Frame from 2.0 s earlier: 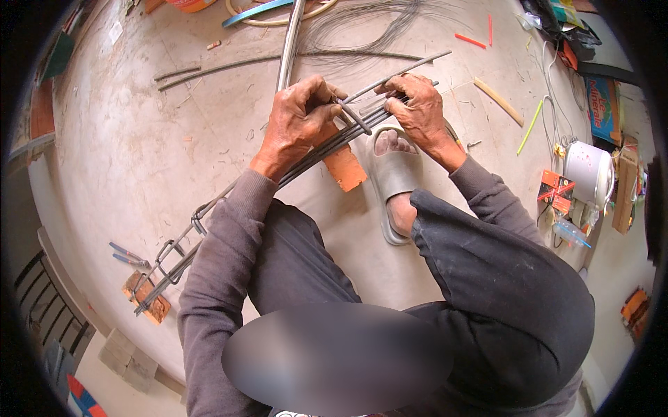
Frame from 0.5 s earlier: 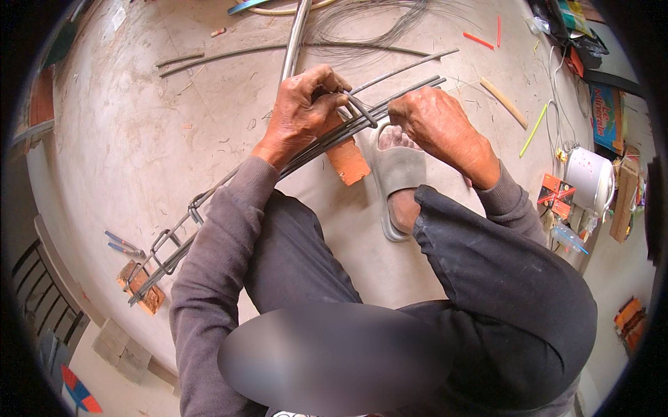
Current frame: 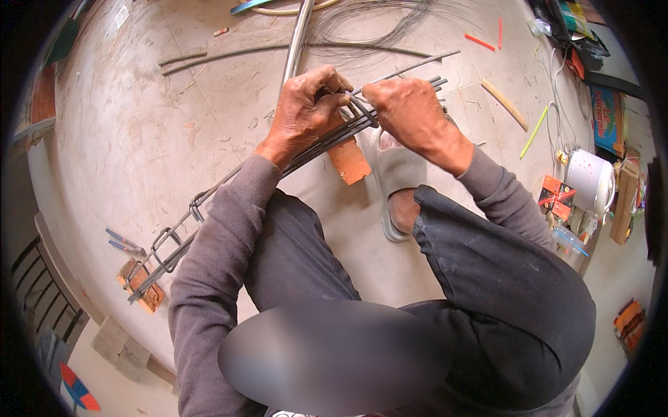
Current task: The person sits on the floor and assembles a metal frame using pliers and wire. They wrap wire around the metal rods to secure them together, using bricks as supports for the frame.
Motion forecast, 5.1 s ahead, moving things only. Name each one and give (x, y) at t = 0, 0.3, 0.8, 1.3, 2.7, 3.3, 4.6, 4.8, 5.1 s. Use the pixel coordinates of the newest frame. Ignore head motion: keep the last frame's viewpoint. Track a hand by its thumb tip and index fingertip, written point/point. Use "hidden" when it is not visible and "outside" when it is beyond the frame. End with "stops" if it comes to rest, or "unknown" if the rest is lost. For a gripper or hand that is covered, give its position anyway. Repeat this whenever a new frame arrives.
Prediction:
steel rod frame with stirrups: (294, 162) (296, 161) (299, 160) (307, 153) (267, 177) (261, 183) stops
left hand: (346, 98)/(339, 96) (345, 99)/(338, 97) (340, 100)/(338, 92) (328, 104)/(326, 98) (358, 104)/(341, 99) (358, 102)/(343, 96) (355, 101)/(341, 99) (363, 95)/(343, 98) (371, 87)/(338, 96)
right hand: (380, 102)/(382, 99) (374, 89)/(374, 95) (376, 91)/(370, 100) (375, 100)/(360, 104) (377, 108)/(373, 105) (338, 96)/(333, 90) (375, 105)/(384, 107) (362, 85)/(363, 93) (356, 67)/(354, 80)

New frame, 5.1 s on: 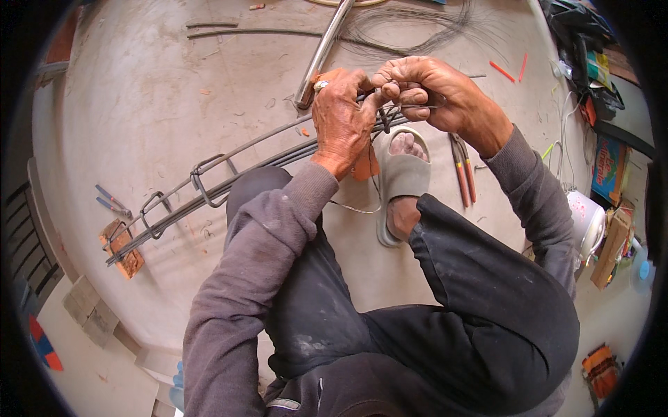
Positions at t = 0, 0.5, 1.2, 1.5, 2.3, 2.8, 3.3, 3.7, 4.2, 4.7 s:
red-handled pliers: (460, 162) (460, 162) (460, 158) (466, 162) (479, 78) (449, 35) (402, 42) (391, 45) (373, 49) (369, 50)
piece of thin tie wire: (380, 104) (380, 105) (379, 106) (383, 100) (379, 102) (389, 95) (392, 96) (389, 102) stops
steel rod frame with stirrups: (271, 161) (274, 159) (284, 155) (268, 164) (251, 169) stops
left hand: (400, 91)/(365, 94) (386, 87)/(369, 89) (390, 94)/(371, 90) (393, 113)/(365, 88) (388, 108)/(358, 92) (389, 108)/(365, 84) (394, 105)/(368, 75) (400, 102)/(370, 76) (396, 98)/(369, 78) (390, 94)/(369, 82)
right hand: (391, 69)/(388, 81) (398, 65)/(382, 83) (459, 185)/(472, 156) (466, 184)/(472, 166) (510, 98)/(512, 95) (480, 32)/(479, 22) (440, 23)/(405, 2) (445, 15)/(389, 3) (425, 13)/outside (413, 10)/outside

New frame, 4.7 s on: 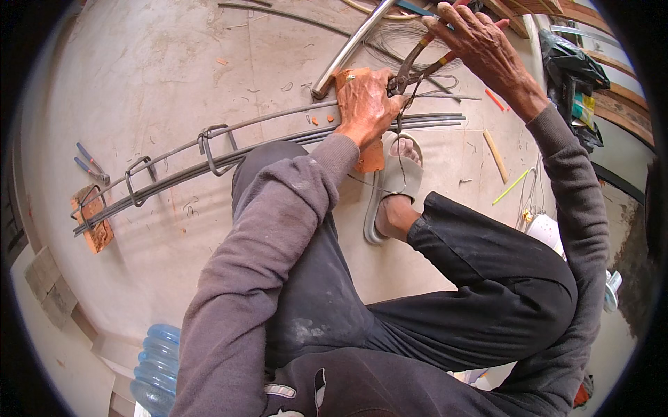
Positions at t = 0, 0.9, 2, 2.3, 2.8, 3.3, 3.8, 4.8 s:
red-handled pliers: (426, 58) (437, 70) (446, 99) (446, 100) (451, 98) (460, 97) (459, 95) (455, 84)
piece of thin tie wire: (405, 106) (395, 87) (403, 90) (408, 87) (409, 87) hidden hidden (417, 102)
steel rod frame with stirrups: (259, 145) (257, 146) (254, 148) (253, 149) (251, 147) stops
left hand: (408, 100)/(389, 86) (405, 107)/(390, 89) (406, 108)/(397, 90) (407, 106)/(397, 91) (414, 108)/(408, 73) (433, 90)/(443, 63) (462, 100)/(461, 86) (407, 131)/(402, 89)
right hand: (452, 36)/(437, 21) (463, 58)/(457, 45) (469, 100)/(486, 112) (469, 105)/(482, 118) (474, 99)/(488, 117) (475, 94)/(485, 112) (480, 99)/(480, 84) (483, 78)/(477, 65)

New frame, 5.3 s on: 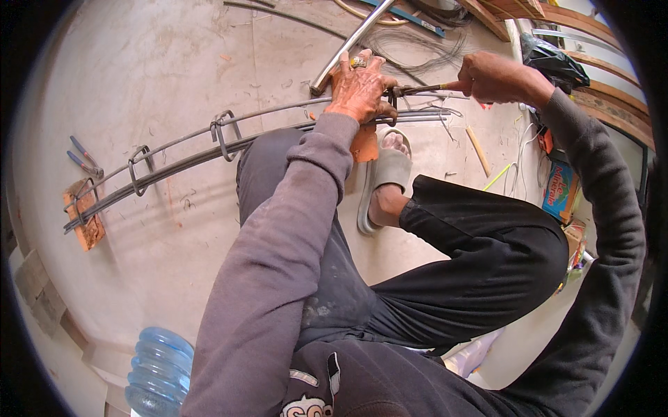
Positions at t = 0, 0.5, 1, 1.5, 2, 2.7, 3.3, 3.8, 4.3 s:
red-handled pliers: (438, 88) (439, 102) (436, 107) (436, 104) (454, 109) (435, 82) (431, 82) (437, 91) (443, 106)
piece of thin tie wire: (428, 101) (425, 110) (421, 111) (420, 108) (424, 106) (430, 103) (424, 103) (423, 105) (422, 115)
left hand: (392, 118)/(395, 85) (391, 117)/(394, 87) (393, 116)/(398, 88) (396, 117)/(405, 81) (453, 135)/(452, 99) (410, 103)/(407, 64) (400, 125)/(385, 85) (400, 124)/(391, 88) (398, 127)/(393, 91)
right hand: (475, 88)/(475, 94) (479, 118)/(469, 119) (479, 127)/(465, 126) (477, 127)/(463, 123) (487, 121)/(478, 122) (462, 80)/(456, 60) (465, 76)/(451, 59) (488, 97)/(476, 96) (480, 119)/(467, 115)

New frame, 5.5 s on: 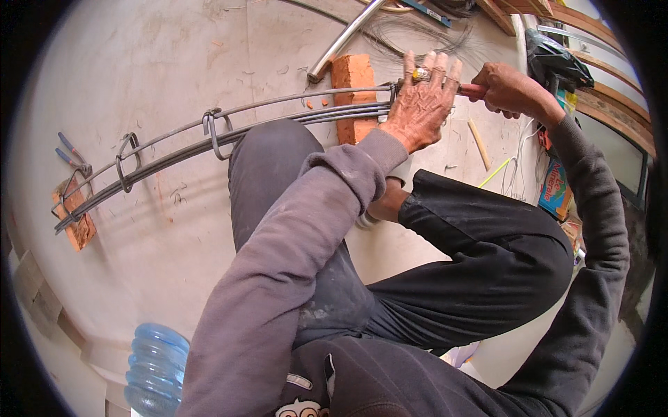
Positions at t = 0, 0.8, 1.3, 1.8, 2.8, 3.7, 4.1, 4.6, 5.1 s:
red-handled pliers: (461, 90) (464, 84) (455, 68) (441, 73) (455, 91) (460, 77) (441, 74) (443, 85) (475, 97)
left hand: (439, 115)/(457, 66) (467, 96)/(461, 85) (457, 78)/(453, 64) (405, 111)/(385, 87) (420, 115)/(412, 73) (461, 89)/(451, 47) (398, 115)/(394, 83) (397, 119)/(392, 89) (460, 119)/(474, 66)
right hand: (496, 102)/(481, 99) (480, 87)/(487, 83) (463, 70)/(466, 49) (465, 71)/(461, 44) (501, 111)/(487, 108) (471, 74)/(469, 55) (463, 72)/(464, 47) (500, 94)/(480, 85) (501, 111)/(491, 111)

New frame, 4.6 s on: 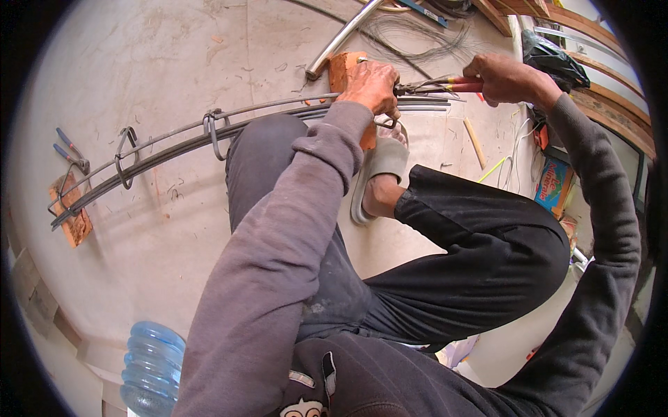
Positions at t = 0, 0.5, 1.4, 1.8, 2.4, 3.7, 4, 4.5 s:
red-handled pliers: (440, 84) (472, 97) (446, 81) (463, 94) (445, 92) (463, 96) (451, 88) (451, 95)
left hand: (394, 116)/(390, 87) (456, 118)/(472, 68) (437, 114)/(433, 65) (442, 96)/(446, 70) (434, 90)/(419, 48) (442, 122)/(450, 66) (431, 89)/(440, 62) (429, 119)/(441, 72)
right hand: (496, 95)/(477, 85) (497, 112)/(487, 111) (480, 74)/(470, 65) (486, 100)/(486, 97) (486, 100)/(484, 103) (492, 108)/(487, 111) (473, 96)/(478, 81) (484, 107)/(486, 117)

